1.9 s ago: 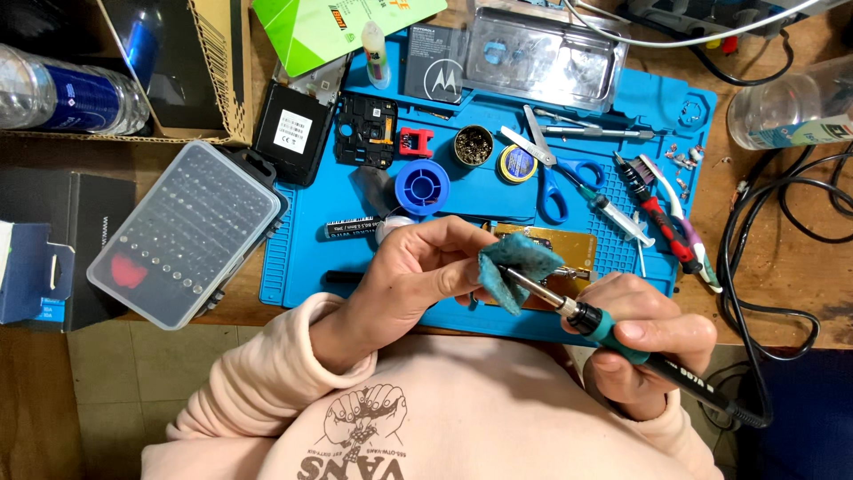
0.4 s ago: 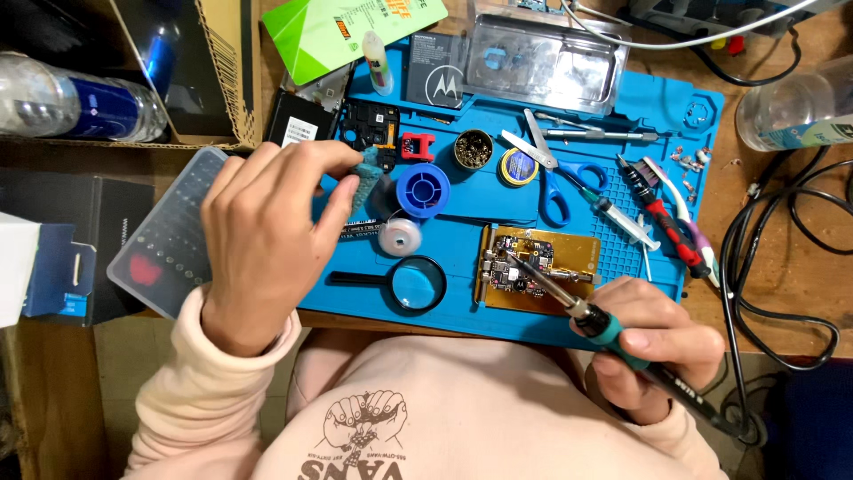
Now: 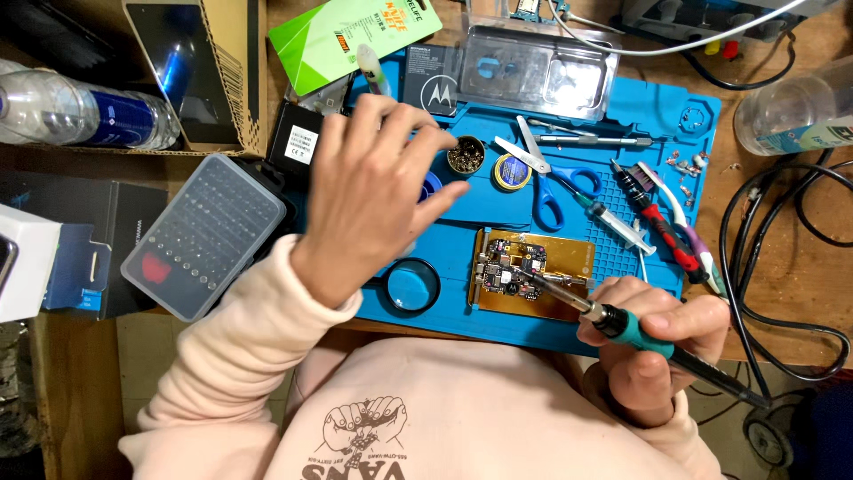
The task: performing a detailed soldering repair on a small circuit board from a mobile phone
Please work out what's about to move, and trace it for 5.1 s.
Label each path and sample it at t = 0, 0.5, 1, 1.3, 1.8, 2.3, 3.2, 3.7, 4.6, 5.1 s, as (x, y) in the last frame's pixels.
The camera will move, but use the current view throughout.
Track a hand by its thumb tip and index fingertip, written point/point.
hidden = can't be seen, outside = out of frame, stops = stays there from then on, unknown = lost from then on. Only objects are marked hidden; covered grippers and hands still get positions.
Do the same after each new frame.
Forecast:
black soldering iron with teal grip: (637, 333) (651, 306) (626, 313) (632, 314) (638, 281) (632, 270) (552, 255) (557, 258) (566, 263) (619, 297)
small round tin of brass wool: (465, 156) (471, 178) (480, 262) (476, 251) (469, 185) (472, 177) stops
blue spool of solder wire: (428, 191) (428, 191) (428, 191) (428, 191) (428, 191) (428, 191) (442, 279) (445, 285) (441, 294) (408, 258)
left hand: (471, 188)/(441, 141) (474, 192)/(466, 157) (497, 282)/(482, 236) (490, 268)/(480, 226) (474, 208)/(471, 160) (416, 218)/(435, 164) (445, 280)/(461, 257) (454, 292)/(472, 265) (450, 290)/(469, 265) (435, 255)/(420, 226)
right hand: (653, 363)/(655, 330) (638, 323)/(667, 300) (622, 324)/(631, 292) (629, 327)/(636, 294) (634, 296)/(661, 271) (636, 291)/(655, 268) (496, 276)/(546, 263) (501, 277)/(548, 270) (514, 278)/(567, 279) (645, 317)/(646, 286)

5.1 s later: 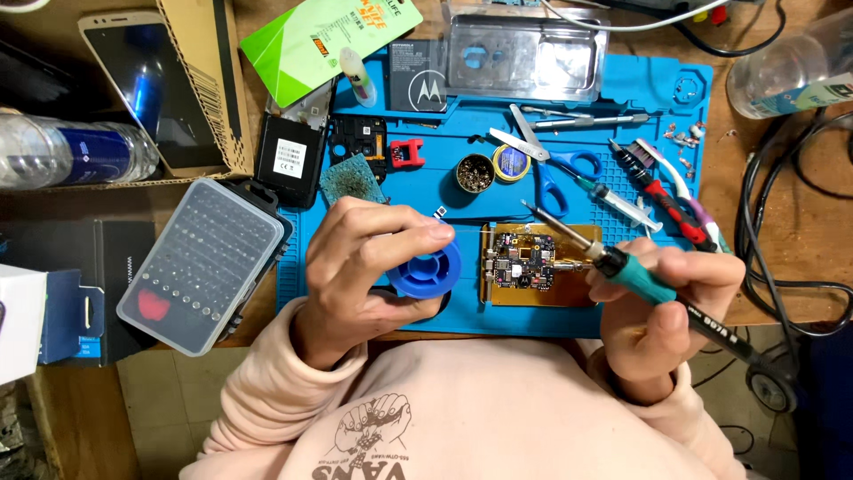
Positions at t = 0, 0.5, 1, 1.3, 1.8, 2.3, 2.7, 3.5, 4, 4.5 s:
black soldering iron with teal grip: (644, 283) (629, 285) (624, 286) (625, 286) (624, 287) (617, 285) (621, 285) (609, 290) stops
blue spool of solder wire: (425, 268) (438, 254) (446, 248) (447, 246) (446, 247) (452, 250) stops
left hand: (452, 261)/(438, 236) (464, 261)/(453, 227) (468, 258)/(460, 224) (469, 270)/(460, 224) (464, 247)/(461, 223) (464, 247)/(462, 223) (464, 244)/(465, 223) stops
right hand: (675, 301)/(670, 268) (660, 306)/(657, 285) (654, 305)/(653, 286) (654, 305)/(653, 286) (655, 305)/(652, 285) (650, 305)/(647, 282) (650, 301)/(647, 284) (626, 310)/(636, 298) (621, 314)/(632, 298) (616, 314)/(629, 301)

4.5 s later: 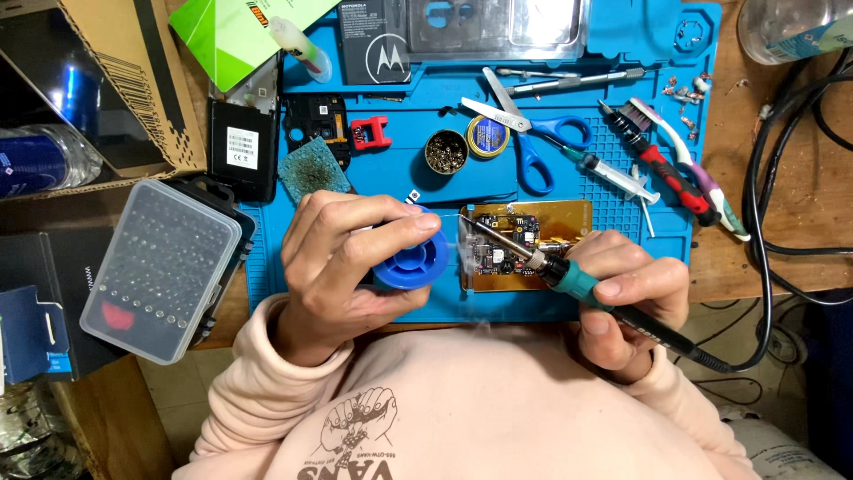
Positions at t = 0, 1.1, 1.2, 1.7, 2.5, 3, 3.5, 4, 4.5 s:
black soldering iron with teal grip: (585, 287) (566, 294) (566, 294) (563, 293) (588, 289) (603, 285) (603, 285) (599, 285) (595, 286)
blue spool of solder wire: (409, 255) (403, 252) (403, 251) (404, 250) (407, 264) (417, 265) (425, 264) (430, 264) (432, 262)
left hand: (425, 242)/(426, 220) (419, 231)/(420, 219) (423, 239)/(421, 217) (422, 232)/(421, 217) (432, 279)/(418, 238) (432, 295)/(404, 254) (438, 287)/(414, 259) stops
right hand: (597, 311)/(613, 295) (567, 313)/(569, 318) (565, 312)/(565, 319) (560, 322)/(560, 322) (603, 318)/(616, 296) (634, 303)/(631, 278) stops

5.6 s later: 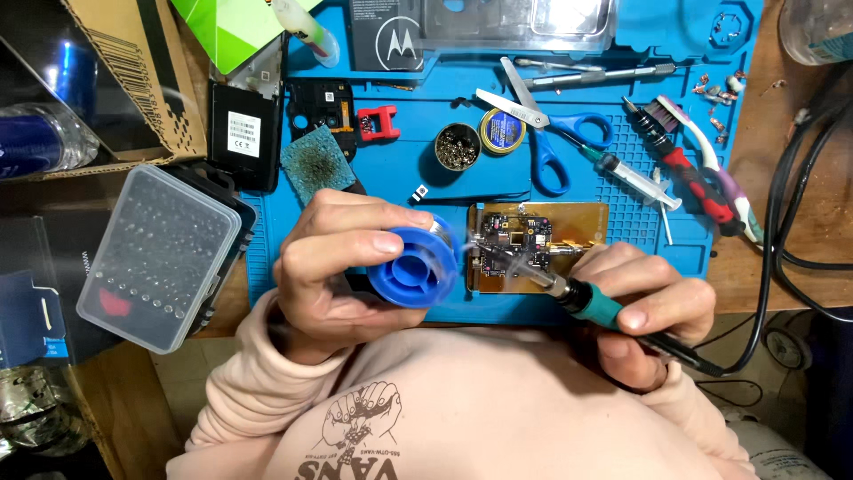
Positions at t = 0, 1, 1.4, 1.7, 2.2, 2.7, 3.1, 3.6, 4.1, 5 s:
black soldering iron with teal grip: (606, 312) (599, 320) (598, 318) (596, 320) (595, 319) (595, 318) (624, 312) (637, 309) (662, 304) (618, 292)
small round tin of brass wool: (457, 147) (457, 147) (457, 147) (457, 147) (457, 147) (457, 147) (457, 147) (457, 147) (466, 162) (457, 249)
blue spool of solder wire: (414, 265) (404, 264) (409, 268) (411, 269) (414, 271) (416, 271) (429, 272) (435, 263) stops
left hand: (434, 311)/(387, 249) (430, 316)/(389, 248) (437, 316)/(393, 254) (431, 320)/(389, 258) (427, 324)/(385, 264) (432, 321)/(389, 266) (443, 271)/(437, 236) (464, 304)/(445, 204) (474, 186)/(464, 140) (474, 279)/(453, 215)
right hand: (618, 341)/(634, 321) (594, 344)/(612, 347) (601, 352)/(611, 347) (598, 348)/(609, 345) (594, 347)/(610, 343) (596, 347)/(610, 342) (640, 354)/(652, 325) (643, 338)/(682, 316) (696, 332)/(691, 302) (642, 320)/(659, 277)

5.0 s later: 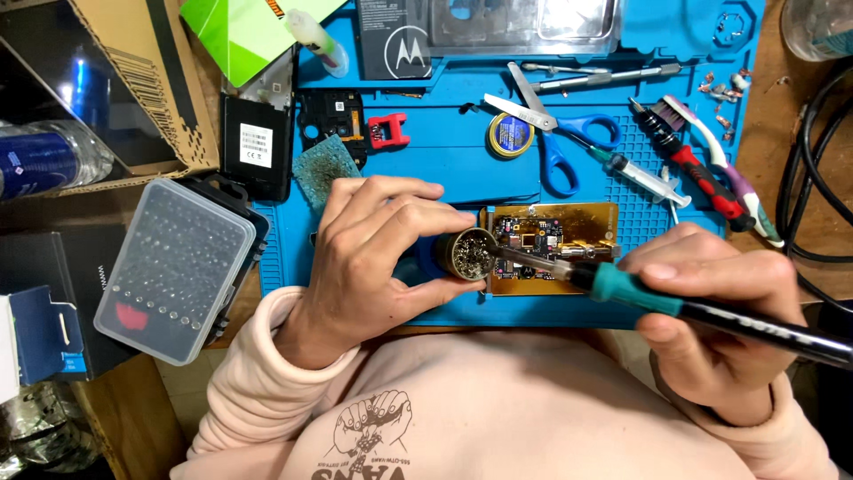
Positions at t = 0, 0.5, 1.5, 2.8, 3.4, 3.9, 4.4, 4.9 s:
black soldering iron with teal grip: (632, 291) (597, 307) (582, 280) (651, 282) (609, 280) (595, 286) (579, 274) (594, 269)
small round tin of brass wool: (469, 253) (471, 256) (469, 253) (462, 248) (462, 233) (458, 231) (451, 233) (449, 237)
left hand: (487, 282)/(465, 220) (490, 290)/(468, 224) (486, 275)/(468, 222) (478, 271)/(467, 214) (446, 216)/(467, 206) (445, 214)/(462, 207) (440, 212)/(463, 203) (464, 253)/(454, 210)
right hand: (658, 318)/(673, 275) (599, 330)/(613, 294) (562, 301)/(600, 279) (673, 292)/(676, 260) (619, 297)/(633, 265) (595, 309)/(616, 281) (568, 297)/(594, 265) (585, 290)/(613, 255)

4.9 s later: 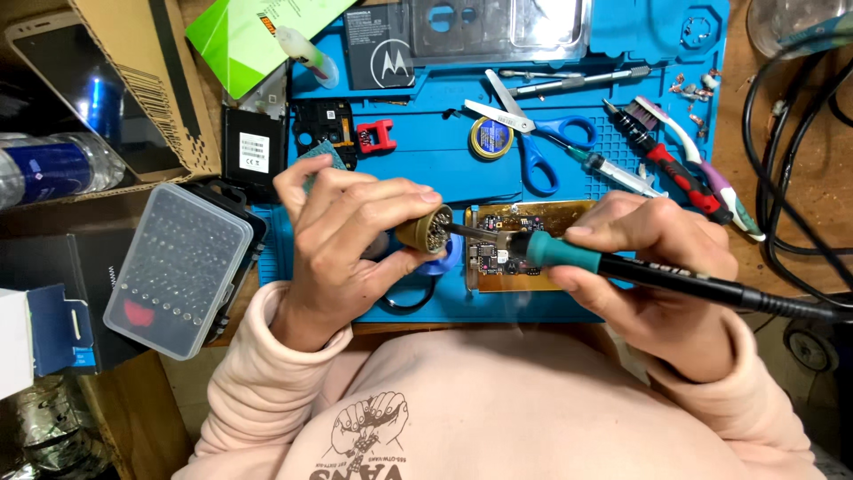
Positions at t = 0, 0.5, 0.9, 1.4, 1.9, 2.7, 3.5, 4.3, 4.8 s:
black soldering iron with teal grip: (565, 255) (557, 259) (559, 265) (555, 272) (568, 278) (551, 273) (532, 276) (562, 273) (532, 278)
left hand: (443, 242)/(434, 202) (441, 242)/(422, 198) (434, 248)/(413, 201) (432, 247)/(412, 203) (432, 257)/(415, 211) (442, 255)/(426, 200) (445, 256)/(428, 204) (443, 255)/(433, 202) (452, 252)/(433, 205)
right hand: (557, 274)/(582, 242) (545, 278)/(571, 245) (557, 284)/(566, 266) (552, 290)/(556, 274) (553, 294)/(572, 273) (529, 285)/(557, 267) (512, 294)/(535, 272) (545, 281)/(571, 253) (510, 289)/(540, 273)

